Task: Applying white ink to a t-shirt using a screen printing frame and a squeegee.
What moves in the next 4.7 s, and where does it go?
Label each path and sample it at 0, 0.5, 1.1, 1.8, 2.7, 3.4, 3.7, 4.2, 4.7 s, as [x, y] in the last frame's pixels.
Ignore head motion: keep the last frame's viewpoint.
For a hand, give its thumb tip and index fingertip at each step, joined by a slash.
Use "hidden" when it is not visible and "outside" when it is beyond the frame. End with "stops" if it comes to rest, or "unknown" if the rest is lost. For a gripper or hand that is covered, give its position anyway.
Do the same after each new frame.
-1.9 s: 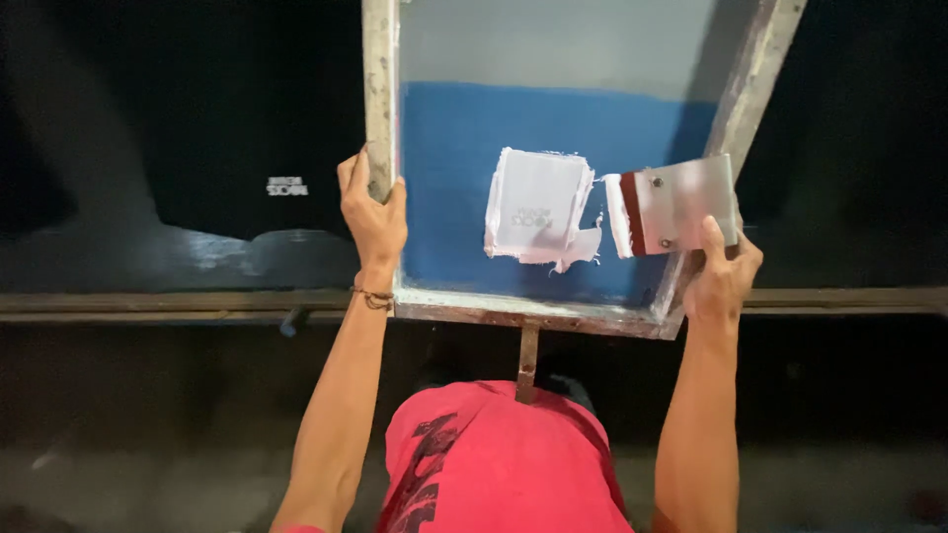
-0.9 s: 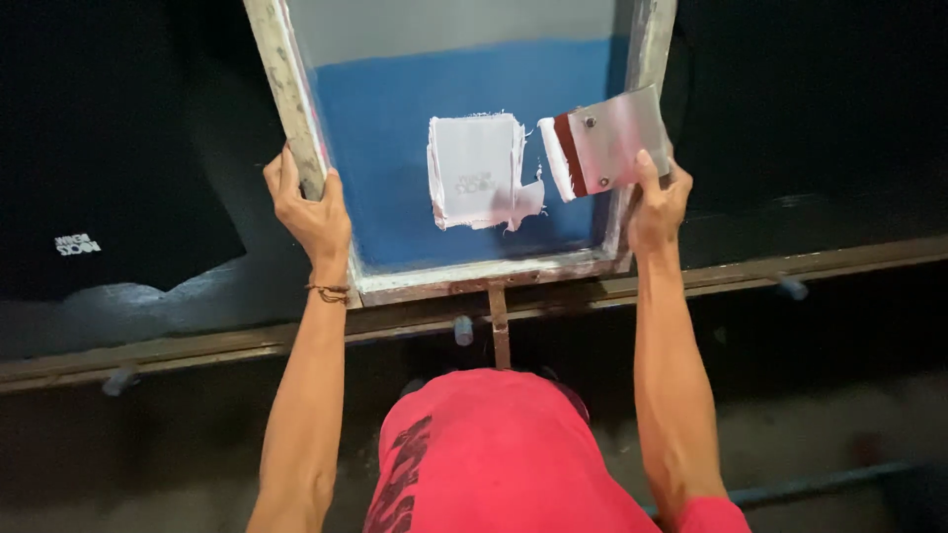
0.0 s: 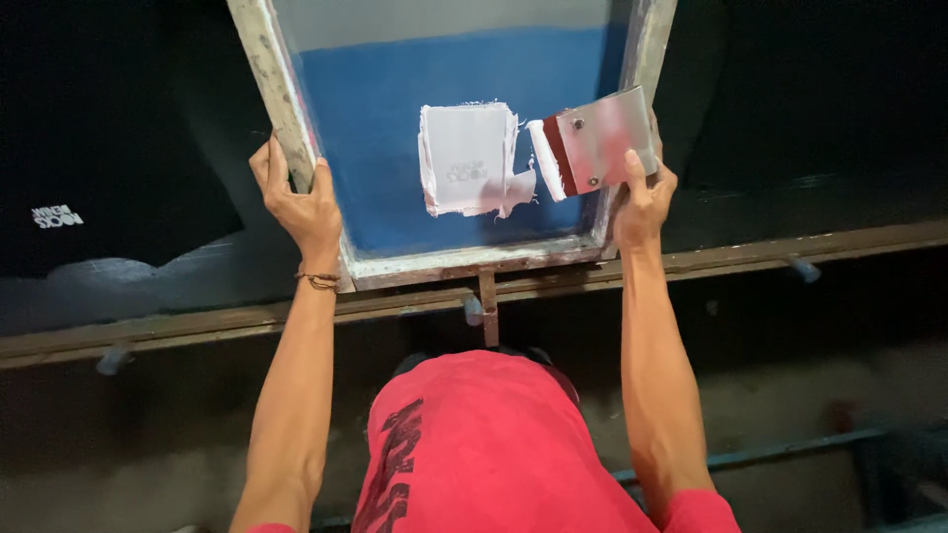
screen printing frame with blue mesh: [464, 101] [461, 102] [459, 103] [460, 104] [436, 102] stops
metal squeegee with red blade: [595, 144] [592, 146] [588, 141] [589, 141] [483, 183] [457, 172] [452, 210] [458, 155] [465, 227]
left hand: [316, 155]/[278, 124] [316, 158]/[276, 127] [322, 158]/[277, 127] [314, 154]/[274, 122] [393, 180]/[353, 142] [421, 196]/[432, 183] [416, 239]/[428, 224] [421, 180]/[432, 163] [432, 255]/[441, 234]
right hand: [624, 136]/[614, 147] [618, 144]/[610, 165] [613, 139]/[604, 149] [618, 138]/[610, 159] [500, 187]/[505, 178] [488, 186]/[488, 179] [481, 220]/[481, 216] [490, 163]/[493, 159] [497, 238]/[494, 231]

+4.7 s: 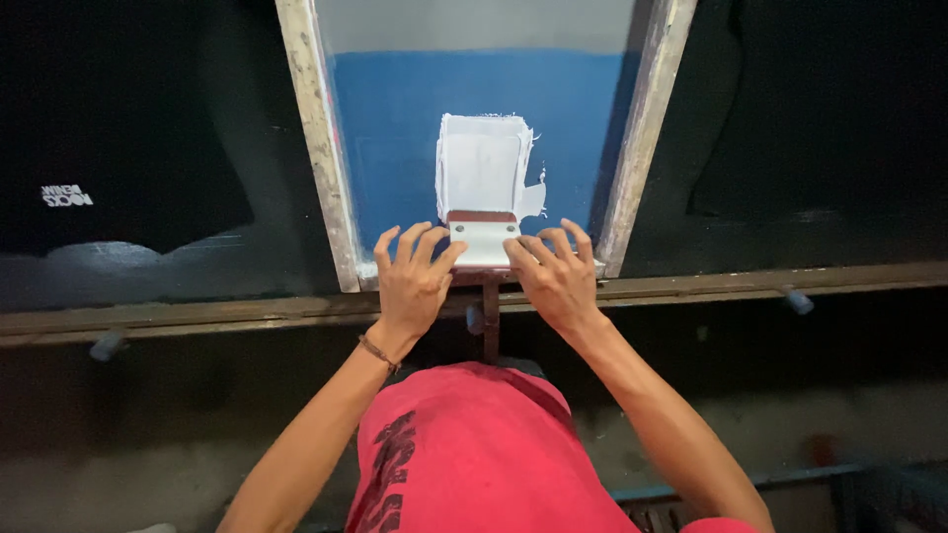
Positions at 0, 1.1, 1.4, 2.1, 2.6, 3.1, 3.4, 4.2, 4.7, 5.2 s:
screen printing frame with blue mesh: [483, 110] [483, 110] [483, 110] [483, 110] [483, 110] [494, 116] [495, 114] [486, 97] [495, 100] [506, 93]
metal squeegee with red blade: [483, 240] [482, 198] [480, 173] [489, 239] [576, 186] [597, 166] [599, 165] [611, 154] [612, 162] [627, 153]
left hand: [446, 265]/[459, 245] [445, 216]/[457, 202] [441, 204]/[455, 183] [439, 248]/[447, 220] [359, 182]/[325, 147] [346, 163]/[312, 137] [345, 161]/[315, 137] [325, 157]/[283, 121] [333, 158]/[294, 120] [341, 155]/[309, 111]
right hand: [513, 252]/[512, 246] [515, 202]/[520, 201] [507, 185]/[514, 182] [509, 248]/[513, 242] [600, 204]/[599, 205] [622, 182]/[623, 169] [625, 181]/[623, 168] [639, 170]/[639, 150] [643, 176]/[656, 147] [657, 167]/[672, 136]

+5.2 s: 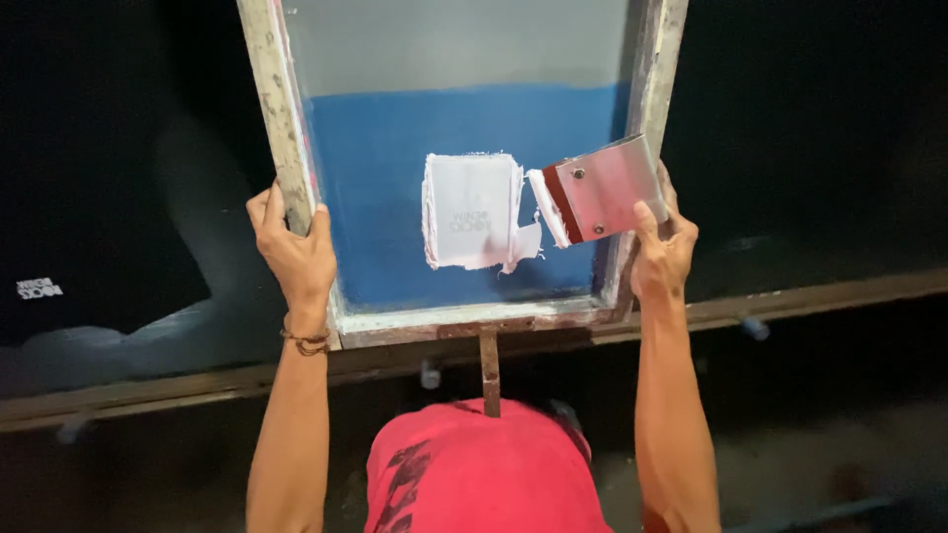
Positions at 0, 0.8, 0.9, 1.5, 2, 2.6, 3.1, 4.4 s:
screen printing frame with blue mesh: [470, 145] [467, 149] [472, 147] [489, 148] [453, 154] [456, 156] [449, 166] [439, 170]
metal squeegee with red blade: [598, 191] [591, 192] [599, 190] [614, 196] [587, 200] [589, 203] [573, 217] [540, 217]
left hand: [318, 210]/[283, 170] [318, 219]/[276, 185] [323, 217]/[282, 180] [337, 207]/[298, 166] [308, 213]/[268, 175] [313, 218]/[269, 185] [305, 222]/[262, 190] [309, 230]/[265, 203]
right hand: [628, 203]/[641, 172] [620, 204]/[630, 176] [626, 201]/[636, 172] [643, 206]/[643, 186] [620, 209]/[609, 210] [619, 213]/[611, 216] [606, 219]/[597, 210] [563, 224]/[587, 192]

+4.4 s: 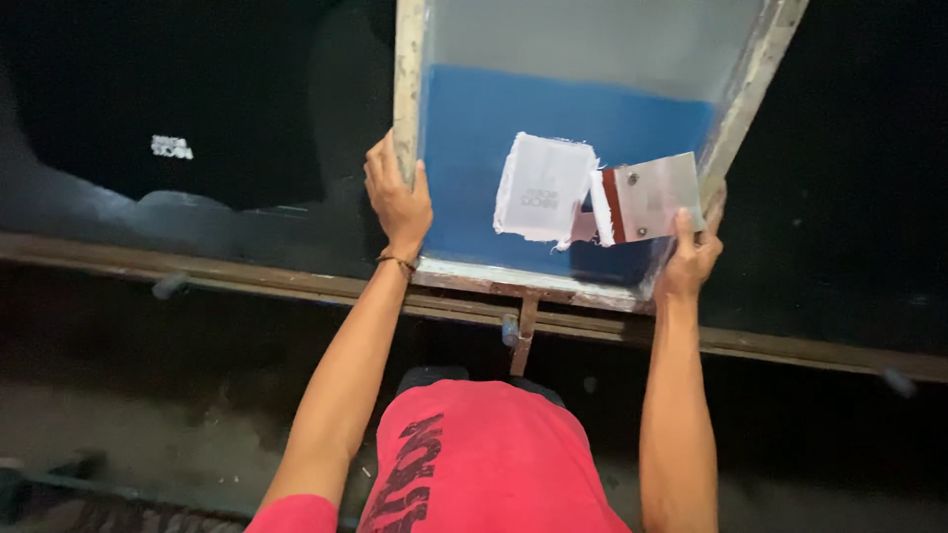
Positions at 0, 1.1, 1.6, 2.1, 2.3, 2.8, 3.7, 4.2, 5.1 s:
screen printing frame with blue mesh: [563, 130] [565, 133] [579, 124] [579, 119] [578, 118] [569, 115] [562, 119] stops
metal squeegee with red blade: [649, 198] [655, 203] [669, 192] [669, 191] [671, 191] [665, 189] [532, 224] [553, 171] [554, 165]
left hand: [424, 163]/[396, 127] [426, 161]/[401, 127] [427, 150]/[406, 115] [423, 148]/[401, 111] [417, 146]/[396, 110] [413, 149]/[386, 110] [506, 245]/[515, 231] [525, 188]/[531, 175] [524, 185]/[530, 171]
right hand: [671, 209]/[705, 183] [676, 209]/[699, 184] [698, 201]/[720, 174] [698, 201]/[726, 171] [702, 199]/[728, 168] [694, 199]/[721, 168] [559, 246]/[555, 237] [573, 195]/[577, 180] [573, 193]/[578, 180]

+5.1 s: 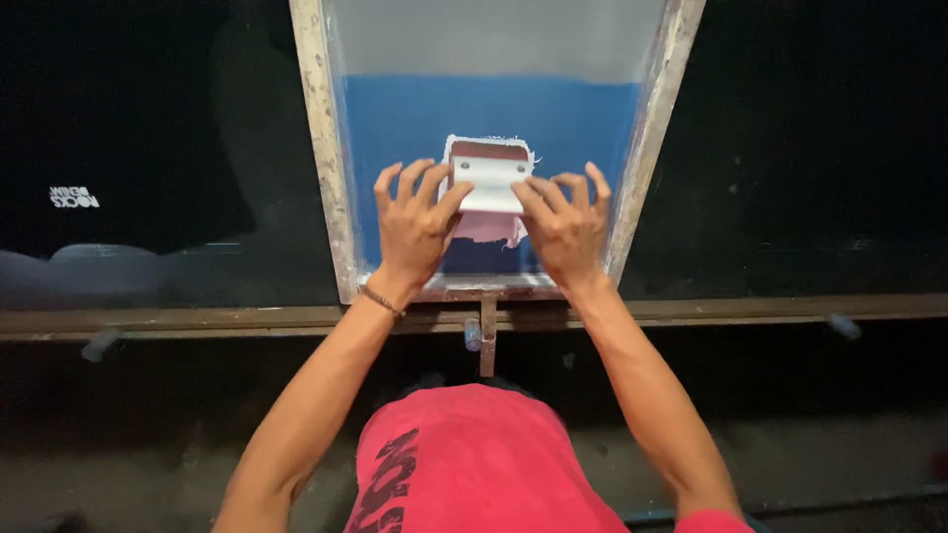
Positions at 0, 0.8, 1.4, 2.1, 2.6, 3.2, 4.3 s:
screen printing frame with blue mesh: [492, 130] [492, 130] [492, 130] [503, 133] [528, 132] [546, 144] [546, 143]
metal squeegee with red blade: [490, 176] [506, 258] [590, 194] [603, 193] [633, 193] [640, 208] [633, 216]
left hand: [464, 200]/[467, 185] [449, 258]/[448, 230] [339, 177]/[291, 141] [356, 178]/[321, 140] [367, 175]/[335, 134] [388, 181]/[358, 136] [391, 183]/[368, 136]
right hand: [515, 202]/[518, 188] [527, 271]/[526, 262] [617, 215]/[613, 207] [619, 206]/[631, 182] [665, 203]/[660, 202] [667, 217]/[662, 213] [668, 232]/[660, 223]

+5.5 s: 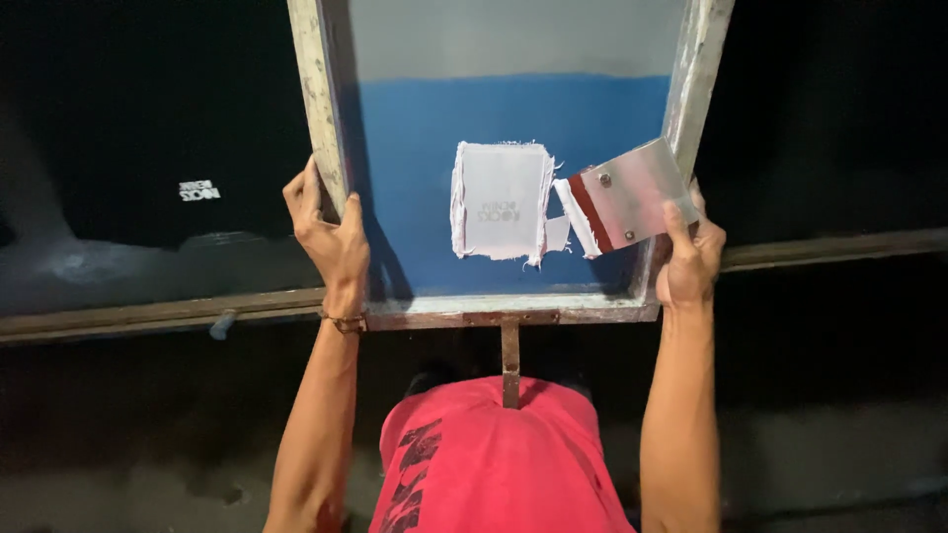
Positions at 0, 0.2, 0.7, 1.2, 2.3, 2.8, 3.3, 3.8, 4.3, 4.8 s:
screen printing frame with blue mesh: [507, 135] [507, 134] [498, 125] [493, 128] [484, 132] [480, 129] [473, 139] stops
metal squeegee with red blade: [628, 198] [627, 199] [630, 176] [616, 187] [603, 196] [602, 192] [601, 193] [483, 210] [472, 228] [466, 270]
left hand: [356, 197]/[313, 154] [357, 200]/[313, 154] [354, 194]/[308, 150] [347, 192]/[304, 155] [340, 184]/[296, 152] [341, 187]/[296, 151] [342, 191]/[271, 167] [456, 231]/[456, 223] [451, 244]/[448, 239] [441, 294]/[442, 283]
right hand: [654, 198]/[669, 175] [655, 198]/[666, 177] [667, 186]/[662, 173] [650, 201]/[654, 181] [633, 196]/[631, 177] [640, 190]/[631, 173] [636, 204]/[647, 170] [516, 239]/[512, 224] [511, 237]/[507, 228] [506, 288]/[491, 271]

